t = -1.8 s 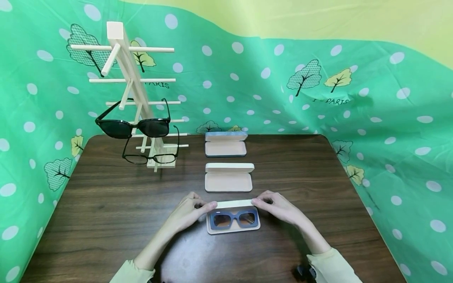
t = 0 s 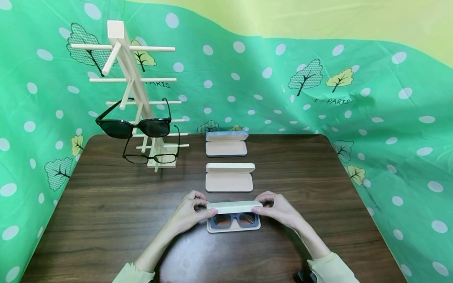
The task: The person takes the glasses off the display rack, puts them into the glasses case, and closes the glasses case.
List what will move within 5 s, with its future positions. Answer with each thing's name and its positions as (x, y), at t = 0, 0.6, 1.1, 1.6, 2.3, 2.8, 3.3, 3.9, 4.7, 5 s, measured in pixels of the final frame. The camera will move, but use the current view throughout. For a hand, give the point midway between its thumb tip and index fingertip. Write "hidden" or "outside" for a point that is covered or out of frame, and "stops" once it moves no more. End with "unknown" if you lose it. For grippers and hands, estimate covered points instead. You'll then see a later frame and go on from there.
right hand: (261, 208) (260, 209) (260, 211) (260, 212) (259, 214) (260, 214) (260, 215) (259, 217) (260, 221) (260, 222)

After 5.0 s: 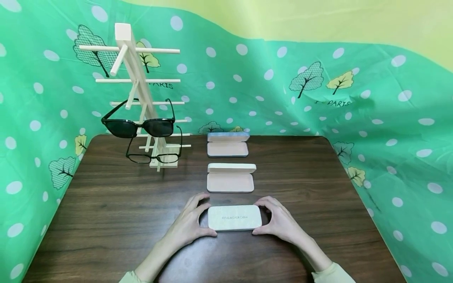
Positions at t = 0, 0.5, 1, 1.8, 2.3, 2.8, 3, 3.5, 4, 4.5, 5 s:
left hand: (221, 223) (220, 220) (215, 205) (203, 195) (195, 188) (184, 180) (178, 177) (162, 170) (146, 162) (133, 155) (127, 148)
right hand: (261, 221) (259, 215) (261, 199) (254, 184) (249, 176) (244, 171) (240, 167) (230, 156) (216, 145) (205, 138) (200, 136)

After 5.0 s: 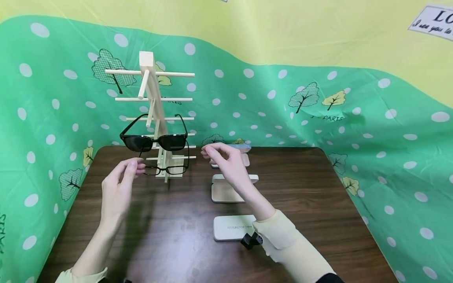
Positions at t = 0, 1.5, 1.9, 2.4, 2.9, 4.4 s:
black sunglasses: (155, 141) (155, 142) (154, 141) (154, 141) (152, 145) (178, 164)
left hand: (142, 160) (130, 136) (130, 135) (129, 134) (124, 140) (150, 165)
right hand: (211, 149) (193, 136) (191, 135) (190, 134) (191, 138) (215, 150)

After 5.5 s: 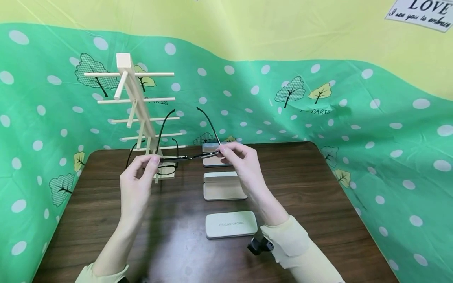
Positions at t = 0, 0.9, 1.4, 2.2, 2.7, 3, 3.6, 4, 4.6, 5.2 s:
black sunglasses: (190, 157) (203, 161) (205, 163) (209, 167) (209, 170) (210, 171) stops
left hand: (163, 158) (180, 157) (184, 160) (188, 162) (189, 164) (190, 166) (192, 165) stops
right hand: (225, 149) (235, 154) (239, 156) (239, 162) (240, 163) (241, 164) stops

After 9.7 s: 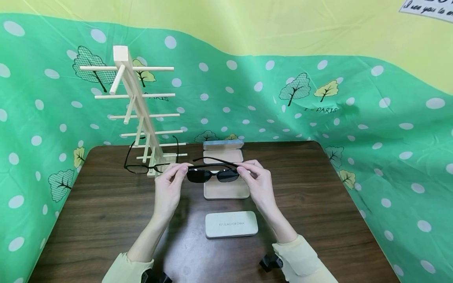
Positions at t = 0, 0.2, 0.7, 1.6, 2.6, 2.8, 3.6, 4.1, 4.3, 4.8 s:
black sunglasses: (213, 175) (213, 175) (214, 175) (216, 176) (221, 181) (221, 182) (224, 184) (225, 186) stops
left hand: (195, 166) (196, 166) (196, 166) (197, 168) (203, 175) (204, 176) (208, 178) (209, 180) (210, 182) (211, 184)
right hand: (243, 166) (244, 166) (244, 167) (245, 168) (247, 172) (248, 174) (252, 178) stops

